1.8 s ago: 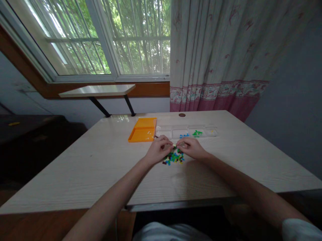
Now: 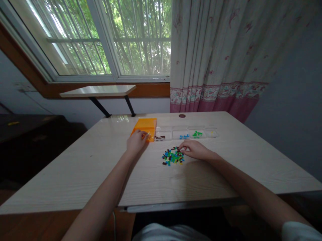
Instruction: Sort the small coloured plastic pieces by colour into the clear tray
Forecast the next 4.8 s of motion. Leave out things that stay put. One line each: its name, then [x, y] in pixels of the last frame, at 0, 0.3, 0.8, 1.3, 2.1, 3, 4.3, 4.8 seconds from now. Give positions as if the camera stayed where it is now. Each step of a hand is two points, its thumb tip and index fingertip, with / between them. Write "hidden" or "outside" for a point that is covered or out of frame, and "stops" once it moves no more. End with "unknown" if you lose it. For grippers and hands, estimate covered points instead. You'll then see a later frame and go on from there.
small brown plastic piece: [179, 149] [179, 148] [178, 149] [178, 149] [176, 148] [167, 137] hidden hidden
left hand: [148, 134]/[146, 135] [156, 137]/[157, 138] [171, 152]/[172, 152] [172, 153]/[173, 153] [174, 150]/[176, 150] [166, 140]/[167, 138] [164, 140]/[166, 139] [175, 150]/[175, 149]
right hand: [182, 151]/[179, 149] [182, 151]/[179, 150] [182, 152]/[179, 151] [181, 153]/[178, 152] [179, 150]/[177, 148] [181, 149]/[178, 148] [179, 148]/[180, 148] [176, 149]/[177, 148]

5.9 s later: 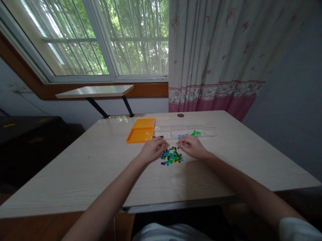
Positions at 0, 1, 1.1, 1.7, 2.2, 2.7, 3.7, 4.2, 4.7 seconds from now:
small green plastic piece: [178, 143] [190, 130] [193, 128] hidden hidden hidden hidden hidden hidden
small white plastic piece: hidden hidden hidden [169, 145] [173, 147] [174, 147] [163, 136] stops
left hand: [166, 146]/[168, 146] [164, 151]/[166, 152] [164, 150]/[166, 151] [167, 144]/[167, 145] [172, 149]/[172, 149] [171, 148]/[173, 148] [161, 137]/[161, 137] stops
right hand: [179, 145]/[178, 145] [191, 131]/[190, 131] [194, 130]/[193, 129] [188, 136]/[186, 136] [173, 149]/[174, 149] [174, 148]/[174, 150] [175, 164]/[173, 163] stops

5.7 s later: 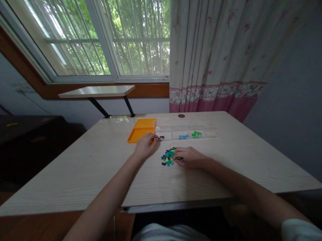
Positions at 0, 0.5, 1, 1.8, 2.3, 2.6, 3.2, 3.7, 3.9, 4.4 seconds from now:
small yellow plastic piece: [174, 159] [174, 151] [173, 151] [173, 150] [183, 137] [188, 134] [192, 132] [211, 133] stops
left hand: [157, 139]/[158, 139] [168, 149]/[169, 150] [172, 153]/[173, 152] [172, 151]/[172, 151] [166, 146]/[167, 146] [166, 147]/[166, 147] [166, 147]/[165, 148] [166, 147]/[165, 148] [166, 147]/[166, 147] [166, 148]/[172, 146]
right hand: [177, 161]/[174, 162] [176, 154]/[174, 153] [175, 153]/[174, 149] [175, 152]/[175, 150] [186, 139]/[184, 139] [188, 136]/[187, 136] [194, 133]/[193, 133] [214, 130]/[213, 131] [201, 132]/[199, 133] [180, 151]/[175, 150]

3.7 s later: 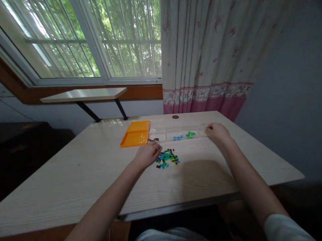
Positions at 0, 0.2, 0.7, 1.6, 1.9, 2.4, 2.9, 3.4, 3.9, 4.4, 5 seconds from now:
small brown plastic piece: hidden hidden [170, 151] [171, 150] [170, 149] [169, 147] [165, 144] [162, 140] [161, 138] [153, 140] hidden
left hand: [161, 149]/[160, 150] [160, 149]/[161, 149] [161, 150]/[167, 148] [161, 152]/[170, 150] [166, 150]/[168, 149] [168, 149]/[168, 149] [163, 145]/[165, 145] [160, 142]/[161, 141] [159, 141]/[160, 140] [152, 136]/[153, 135] [167, 150]/[168, 151]
right hand: [207, 129]/[207, 130] [194, 132]/[193, 134] [174, 152]/[170, 152] [173, 150]/[171, 151] [171, 148]/[170, 150] [169, 147]/[169, 150] [171, 148]/[170, 150] [172, 152]/[170, 152] [173, 150]/[171, 150] stops

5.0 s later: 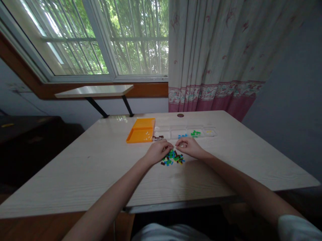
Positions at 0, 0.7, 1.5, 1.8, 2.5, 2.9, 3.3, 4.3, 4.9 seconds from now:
small white plastic piece: [175, 147] [174, 148] [165, 137] [164, 137] [163, 136] [148, 133] hidden hidden hidden
small brown plastic piece: hidden hidden hidden [177, 153] [177, 152] [177, 151] [177, 150] [174, 146] [166, 136]
left hand: [171, 148]/[173, 149] [173, 149]/[174, 148] [165, 141]/[165, 139] [163, 139]/[163, 137] [161, 138]/[162, 136] [148, 133]/[147, 134] [150, 134]/[149, 135] [172, 148]/[173, 146] [164, 138]/[165, 136]
right hand: [177, 147]/[176, 147] [174, 149]/[177, 147] [179, 152]/[174, 152] [178, 153]/[175, 153] [179, 152]/[177, 152] [179, 152]/[177, 152] [179, 149]/[177, 150] [176, 146]/[175, 149] [177, 152]/[171, 152]

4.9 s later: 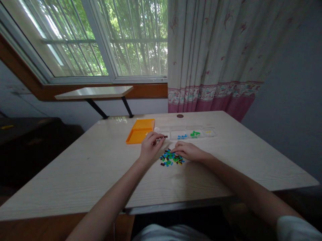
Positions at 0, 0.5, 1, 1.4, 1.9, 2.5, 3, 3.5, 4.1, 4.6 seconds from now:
small brown plastic piece: [166, 137] [165, 136] [165, 135] [159, 131] stops
small green plastic piece: hidden hidden [174, 153] [174, 151] [175, 149] [174, 150] [174, 148] [175, 147] [184, 135] [185, 135]
left hand: [164, 139]/[164, 137] [164, 139]/[164, 137] [163, 139]/[163, 137] [158, 134]/[157, 133] [160, 137]/[160, 138] [173, 151]/[173, 152] [172, 150]/[172, 149] [170, 149]/[171, 149] [163, 149]/[170, 147] [162, 149]/[167, 149]
right hand: [176, 153]/[170, 153] [177, 154]/[172, 154] [177, 153]/[173, 154] [176, 151]/[173, 152] [177, 148]/[175, 149] [176, 150]/[174, 149] [176, 150]/[174, 148] [176, 148]/[175, 146] [187, 137]/[184, 135] [187, 137]/[185, 135]

